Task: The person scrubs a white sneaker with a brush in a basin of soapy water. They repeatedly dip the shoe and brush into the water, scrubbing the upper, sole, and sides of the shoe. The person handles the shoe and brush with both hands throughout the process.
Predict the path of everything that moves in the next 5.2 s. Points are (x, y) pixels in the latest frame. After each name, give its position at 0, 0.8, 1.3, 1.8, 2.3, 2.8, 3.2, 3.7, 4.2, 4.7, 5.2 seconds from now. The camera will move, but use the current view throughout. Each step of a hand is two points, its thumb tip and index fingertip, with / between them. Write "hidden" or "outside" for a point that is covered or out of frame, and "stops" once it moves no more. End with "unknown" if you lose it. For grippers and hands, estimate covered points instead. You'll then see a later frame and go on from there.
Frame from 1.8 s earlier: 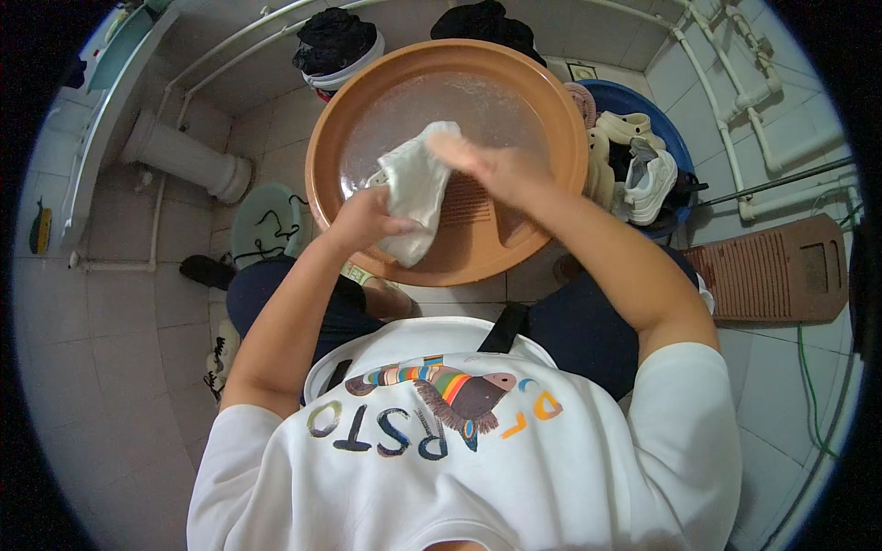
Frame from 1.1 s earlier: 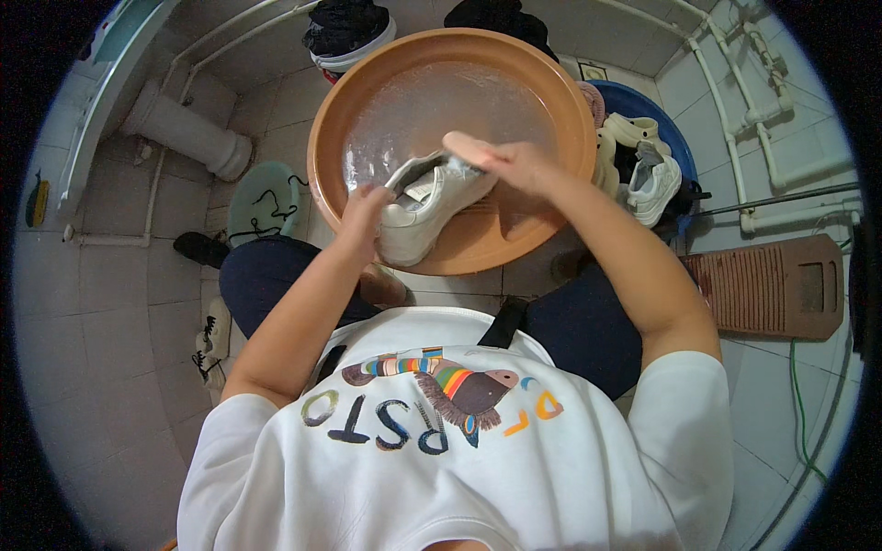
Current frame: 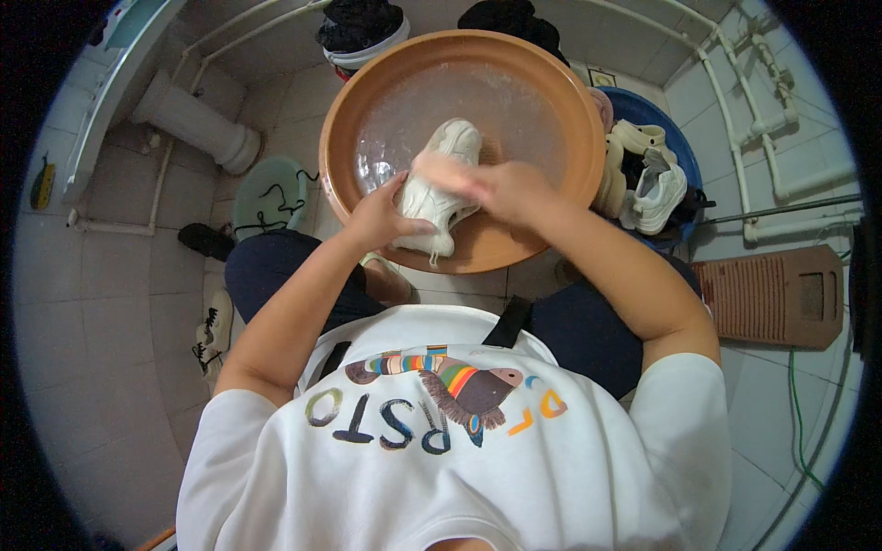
white sneaker: (438, 193) (445, 185) (446, 190) (442, 194) (448, 144) (452, 151) (447, 143) (434, 152) (403, 172) (396, 195) (389, 192)
peach scrub brush: (455, 178) (430, 202) (493, 129) (465, 148) (507, 60) (449, 103) (471, 80) (443, 92) (446, 143) (452, 153) (397, 174)
left hand: (430, 232)/(403, 177) (423, 230)/(411, 190) (429, 228)/(414, 183) (453, 175)/(434, 148) (438, 141)/(413, 117) (448, 138)/(421, 99) (438, 137)/(413, 95) (426, 137)/(397, 102) (386, 190)/(352, 140) (362, 233)/(335, 173) (372, 225)/(344, 168)
right hand: (469, 190)/(457, 171) (445, 211)/(441, 196) (496, 138)/(500, 133) (473, 164)/(474, 147) (509, 75)/(511, 55) (476, 117)/(468, 73) (487, 108)/(483, 68) (465, 110)/(465, 73) (452, 157)/(450, 137) (455, 164)/(459, 150) (417, 187)/(412, 167)

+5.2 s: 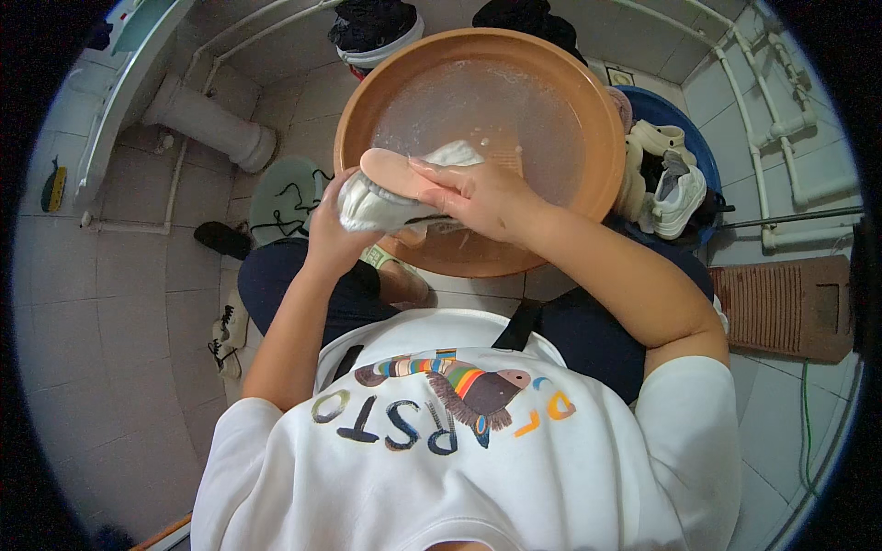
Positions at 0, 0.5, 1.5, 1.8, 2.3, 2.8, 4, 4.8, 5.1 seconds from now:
white sneaker: (404, 197) (417, 196) (438, 176) (441, 177) (432, 196) (439, 166) (434, 115) (419, 124) (407, 117)
peach scrub brush: (411, 179) (474, 153) (411, 194) (423, 189) (434, 188) (534, 140) (470, 67) (458, 94) (458, 100)
left hand: (386, 231)/(358, 172) (389, 234)/(363, 185) (404, 237)/(378, 187) (411, 237)/(387, 188) (398, 243)/(376, 194) (385, 231)/(390, 189) (428, 115)/(402, 65) (417, 118)/(406, 79) (409, 112)/(390, 81)
right hand: (432, 193)/(426, 172) (478, 161)/(485, 159) (425, 211)/(422, 190) (436, 203)/(430, 188) (441, 198)/(449, 184) (526, 100)/(505, 115) (502, 102)/(491, 60) (476, 117)/(470, 87) (475, 122)/(472, 93)

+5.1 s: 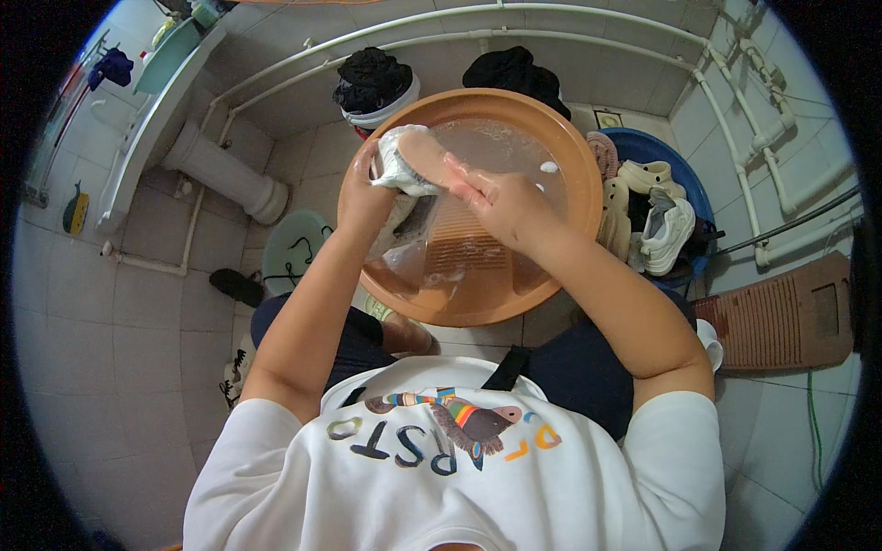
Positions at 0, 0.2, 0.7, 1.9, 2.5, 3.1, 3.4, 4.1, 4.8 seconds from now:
white sneaker: (402, 179) (429, 199) (426, 191) (424, 195) (404, 219) (411, 243) (421, 245) (421, 232) (434, 234)
peach scrub brush: (441, 165) (464, 130) (460, 135) (447, 150) (469, 199) (488, 156) (471, 200) (466, 198) (491, 187)
left hand: (403, 175)/(386, 145) (426, 178)/(418, 148) (413, 167)/(410, 146) (398, 183)/(401, 164) (383, 236)/(331, 173) (373, 273)/(340, 207) (398, 274)/(364, 222) (415, 268)/(388, 220) (428, 270)/(375, 217)
right hand: (455, 185)/(454, 157) (471, 153)/(471, 130) (470, 156)/(471, 133) (456, 172)/(454, 146) (468, 208)/(467, 205) (482, 176)/(495, 143) (465, 214)/(473, 185) (463, 209)/(468, 184) (469, 190)/(472, 177)

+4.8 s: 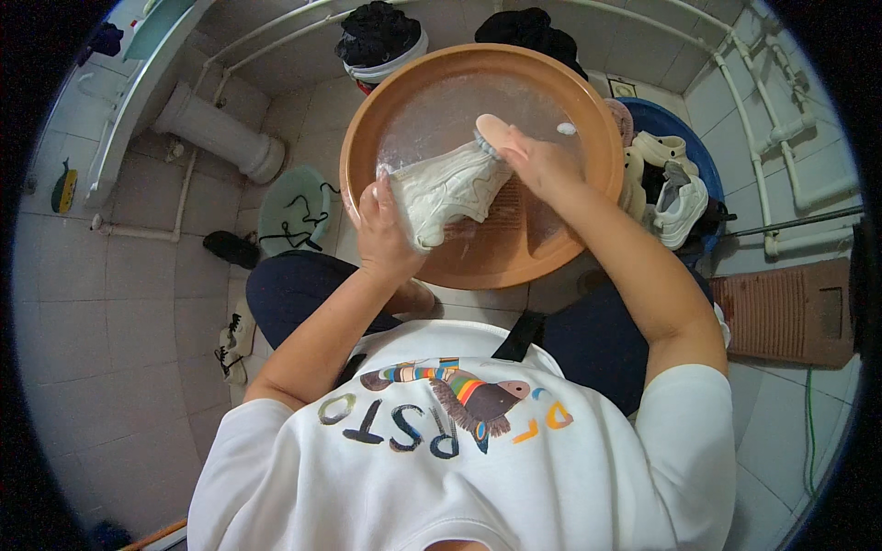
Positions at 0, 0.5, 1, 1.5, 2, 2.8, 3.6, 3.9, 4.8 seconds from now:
white sneaker: (445, 190) (438, 190) (431, 194) (436, 186) (433, 186) (443, 189) (446, 184) (441, 204) (456, 217)
peach scrub brush: (509, 143) (471, 161) (443, 183) (499, 149) (491, 155) (492, 147) (513, 147) (489, 158) (477, 176)
left hand: (437, 229)/(382, 171) (426, 228)/(378, 178) (413, 233)/(362, 187) (416, 223)/(367, 183) (419, 220)/(370, 183) (427, 230)/(380, 180) (417, 225)/(396, 192) (420, 232)/(410, 206) (430, 232)/(427, 220)
right hand: (486, 144)/(487, 132) (461, 166)/(472, 153) (442, 186)/(446, 163) (490, 156)/(496, 148) (483, 156)/(488, 157) (483, 160)/(490, 137) (490, 142)/(498, 159) (484, 165)/(500, 155) (491, 177)/(498, 166)

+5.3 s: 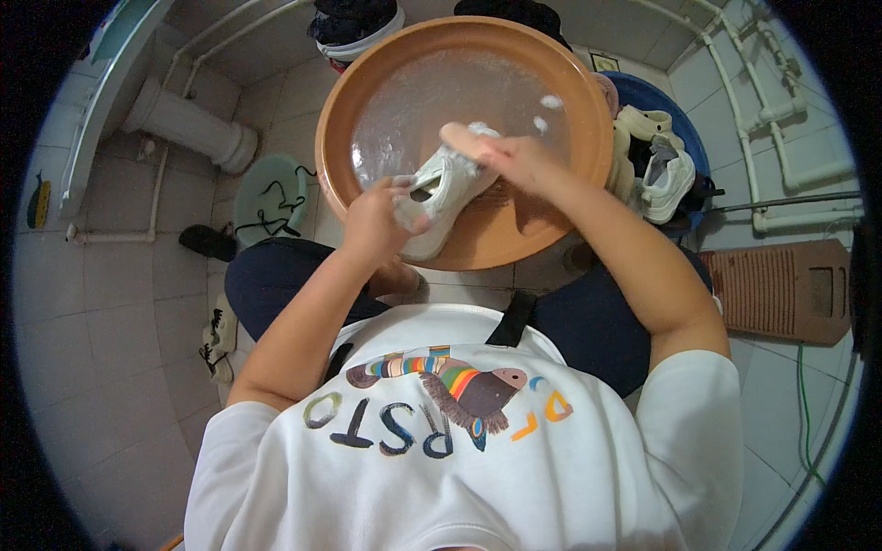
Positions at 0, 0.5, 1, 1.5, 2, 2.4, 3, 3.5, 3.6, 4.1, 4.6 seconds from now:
white sneaker: (444, 191) (436, 185) (436, 181) (435, 176) (416, 175) (417, 176) (450, 191) (453, 180) (456, 177) (394, 137) (358, 140)
peach scrub brush: (475, 147) (466, 147) (484, 136) (440, 178) (466, 148) (471, 139) (528, 150) (527, 127) (522, 114) (501, 64) (490, 102)
left hand: (424, 222)/(410, 196) (405, 199)/(403, 189) (407, 200)/(406, 190) (398, 203)/(398, 194) (380, 199)/(376, 200) (385, 200)/(380, 200) (403, 224)/(396, 220) (473, 203)/(437, 130) (490, 186)/(456, 121) (453, 141)/(449, 90) (418, 134)/(415, 101)
right hand: (484, 154)/(491, 140) (468, 150)/(483, 151) (482, 148)/(488, 138) (451, 183)/(447, 161) (464, 154)/(464, 135) (476, 148)/(480, 129) (509, 117)/(506, 128) (502, 107)/(518, 106) (494, 106)/(518, 94) (509, 94)/(512, 43) (499, 114)/(499, 71)

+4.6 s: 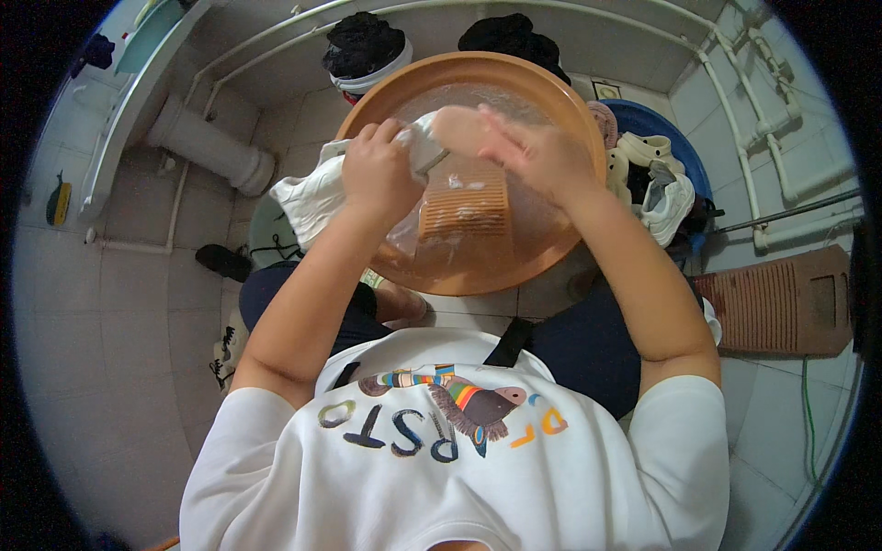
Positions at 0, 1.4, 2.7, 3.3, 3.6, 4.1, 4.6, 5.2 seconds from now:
white sneaker: (361, 174) (391, 197) (391, 200) (388, 204) (389, 205) (388, 205) (405, 179) (409, 149)
peach scrub brush: (480, 138) (497, 138) (488, 147) (496, 147) (496, 147) (493, 143) (494, 112) (502, 112)
left hand: (416, 169)/(413, 138) (445, 205)/(451, 167) (434, 213)/(452, 185) (443, 213)/(448, 173) (442, 212)/(446, 171) (444, 212)/(445, 171) (445, 191)/(440, 153) (427, 178)/(414, 137)
right hand: (487, 149)/(487, 107) (483, 165)/(494, 165) (485, 184)/(491, 175) (477, 173)/(479, 168) (471, 172)/(473, 161) (471, 163)/(475, 152) (477, 146)/(485, 115) (491, 123)/(498, 98)

